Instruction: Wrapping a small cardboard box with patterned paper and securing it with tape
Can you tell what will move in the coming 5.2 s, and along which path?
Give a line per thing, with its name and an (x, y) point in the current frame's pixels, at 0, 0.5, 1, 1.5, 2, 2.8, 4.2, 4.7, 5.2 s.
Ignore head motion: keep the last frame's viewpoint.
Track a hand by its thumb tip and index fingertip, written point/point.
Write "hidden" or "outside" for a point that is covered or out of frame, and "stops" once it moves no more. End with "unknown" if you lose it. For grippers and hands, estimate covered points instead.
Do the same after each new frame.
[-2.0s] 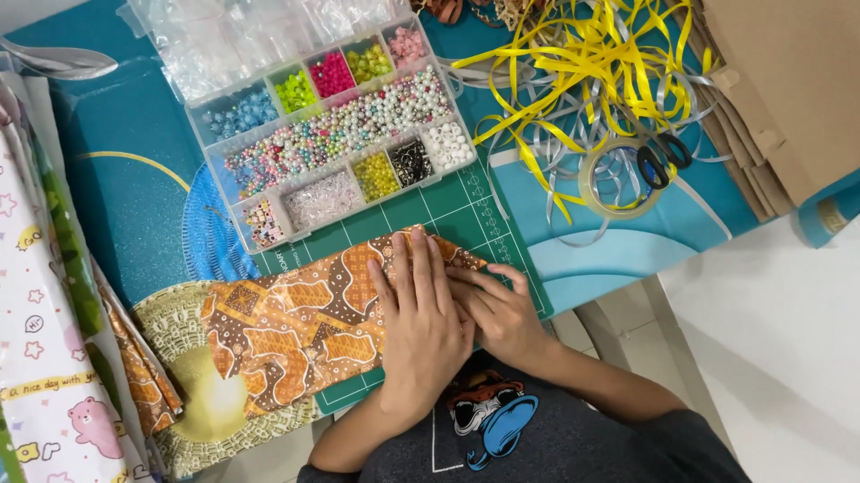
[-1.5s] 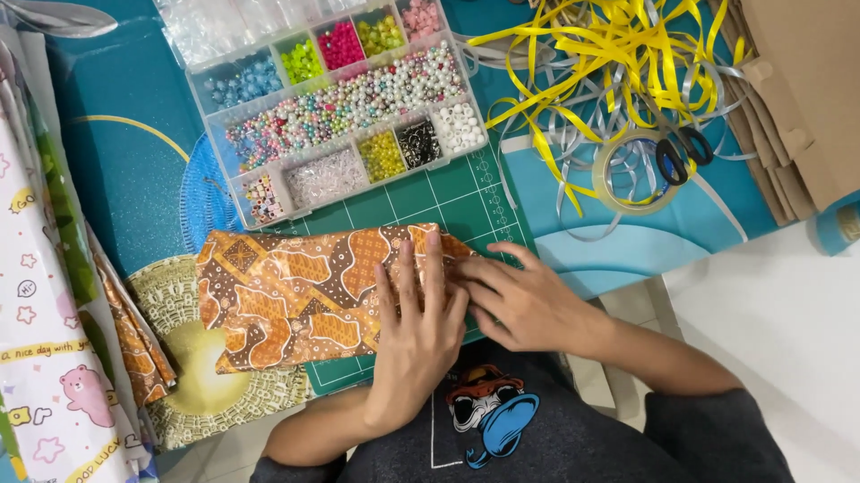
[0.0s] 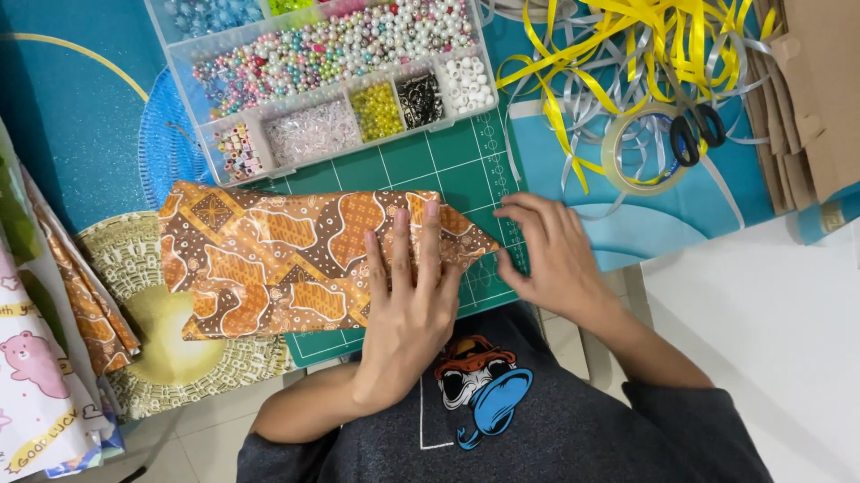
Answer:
box wrapped in orange patterned paper: (314, 262) (313, 258) (312, 248) (303, 249) (272, 261) (284, 249) (297, 260) (308, 267) (297, 275)
roll of clear tape: (645, 149) (645, 149) (645, 149) (645, 149) (645, 149) (645, 149) (646, 153) (708, 149) (593, 153)
left hand: (457, 264)/(441, 260) (448, 275)/(454, 232) (438, 278)/(440, 267) (426, 291)/(432, 272) (410, 285)/(406, 252) (392, 290)/(390, 261) (409, 256)/(428, 236) (493, 294)/(466, 242) (520, 344)/(473, 235)
right hand: (500, 247)/(501, 210) (470, 310)/(446, 236) (477, 289)/(466, 255) (463, 252)/(453, 240) (421, 271)/(429, 267) (422, 291)/(426, 286) (582, 181)/(620, 168) (735, 184)/(734, 162) (639, 211)/(630, 193)

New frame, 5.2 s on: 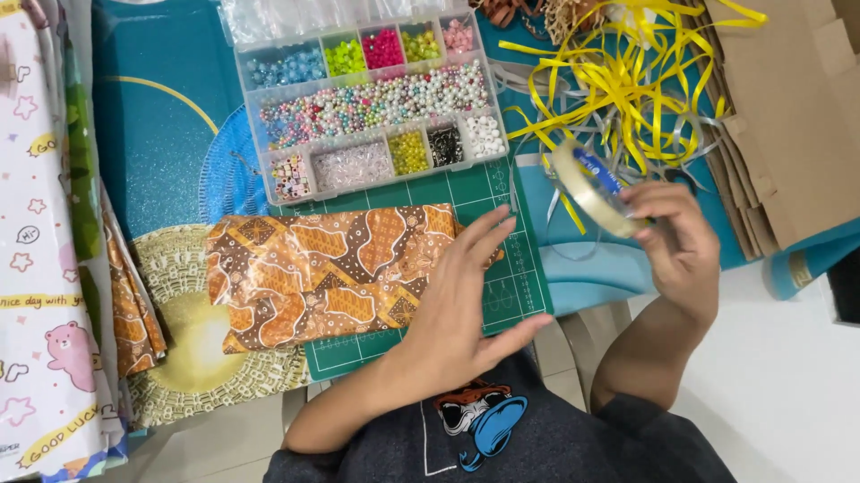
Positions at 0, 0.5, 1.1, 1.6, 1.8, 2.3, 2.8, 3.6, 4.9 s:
roll of clear tape: (595, 189) (568, 232) (540, 230) (484, 240) (459, 242) (441, 248) (408, 251) (401, 254) (422, 260)
tangle of yellow and silver ribbons: (618, 101) (618, 101) (623, 119) (615, 110) stops
left hand: (548, 320)/(512, 223) (598, 292)/(535, 179) (576, 295)/(502, 169) (536, 306)/(449, 174) (512, 288)/(427, 179) (485, 287)/(422, 191) (459, 304)/(383, 183) (443, 308)/(372, 182) (477, 295)/(401, 203)
right hand: (638, 227)/(630, 214) (600, 278)/(587, 263) (620, 170)/(611, 159) (726, 76)/(703, 76) (704, 117)/(741, 56) (467, 296)/(463, 245) (461, 304)/(452, 266) (442, 298)/(447, 263) (459, 287)/(466, 298)

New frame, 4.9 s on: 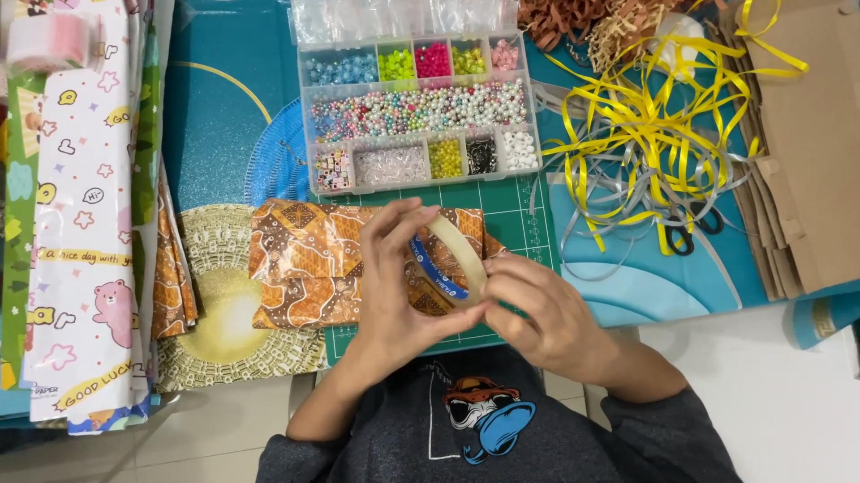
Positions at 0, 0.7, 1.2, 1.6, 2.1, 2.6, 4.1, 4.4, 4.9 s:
roll of clear tape: (445, 262) (450, 267) (436, 252) (431, 252) (422, 251) (427, 256) (426, 252) (434, 257) (426, 254)
left hand: (491, 302)/(431, 208) (487, 328)/(429, 206) (470, 300)/(415, 200) (471, 294)/(407, 206) (465, 286)/(403, 208) (475, 290)/(408, 214) (472, 289)/(411, 206) stops
right hand: (475, 294)/(481, 304) (463, 310)/(498, 315) (457, 308)/(475, 286) (461, 306)/(469, 291) (458, 295)/(464, 291) (464, 298)/(474, 294) (462, 285)/(462, 307) (469, 289)/(466, 312) (465, 288)/(473, 310)

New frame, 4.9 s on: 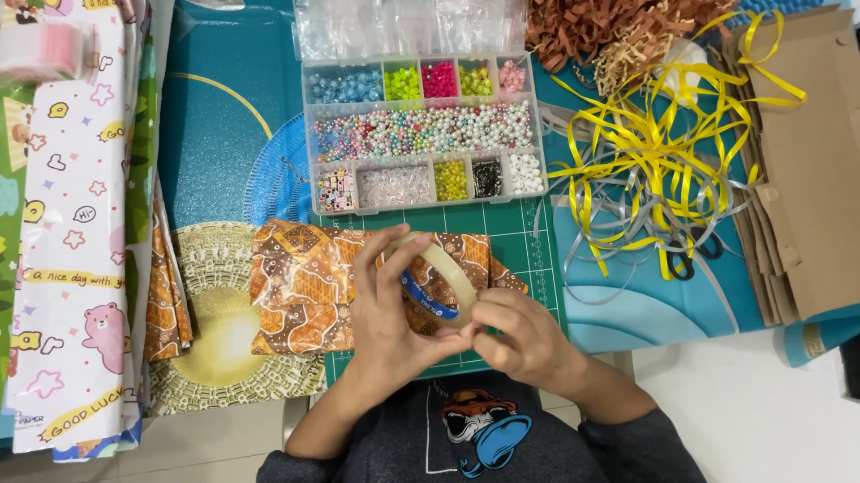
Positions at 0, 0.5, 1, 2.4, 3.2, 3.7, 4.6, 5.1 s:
roll of clear tape: (433, 282) (440, 282) (445, 282) (463, 323) (464, 349) (462, 355) stops
left hand: (476, 317)/(425, 240) (479, 315)/(435, 242) (484, 316)/(438, 241) (509, 349)/(478, 291) (451, 332)/(454, 262) (456, 331)/(460, 268) (452, 341)/(470, 273) (461, 341)/(477, 277)
right hand: (470, 314)/(479, 339) (468, 319)/(479, 334) (475, 311)/(484, 333) (495, 322)/(497, 321) (473, 312)/(461, 295) (465, 310)/(471, 324) (471, 318)/(466, 314) (481, 320)/(476, 321)

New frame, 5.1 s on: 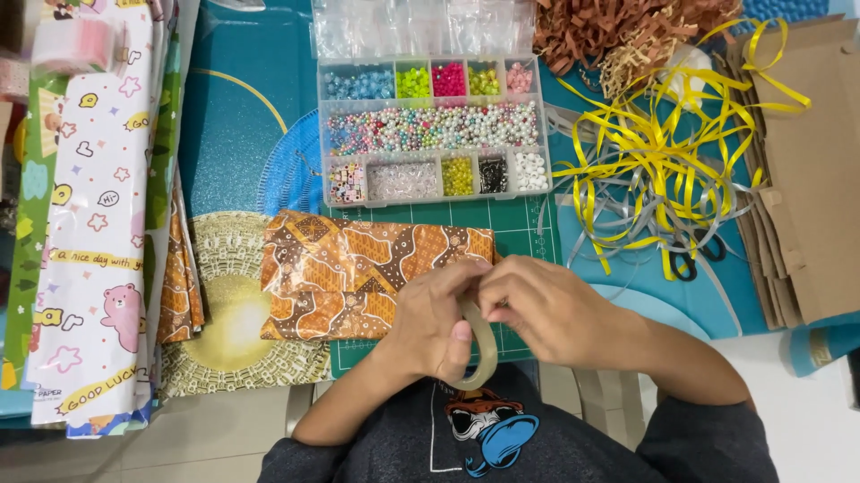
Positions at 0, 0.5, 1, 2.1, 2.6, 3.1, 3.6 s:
roll of clear tape: (468, 343) (461, 353) (458, 377) (456, 399) (459, 396) (432, 369) (442, 363)
black-handled scissors: (692, 251) (692, 251) (692, 251) (692, 251) (692, 251) (691, 248) (762, 236)
left hand: (466, 328)/(483, 266) (464, 323)/(481, 267) (484, 306)/(504, 313) (497, 350)/(525, 310) (489, 346)/(510, 299) (451, 320)/(460, 265) (459, 310)/(469, 257)
right hand: (486, 308)/(481, 309) (472, 318)/(475, 319) (524, 304)/(536, 327) (524, 319)/(511, 278) (503, 295)/(510, 235) (684, 261)/(702, 237) (780, 268)/(794, 222)

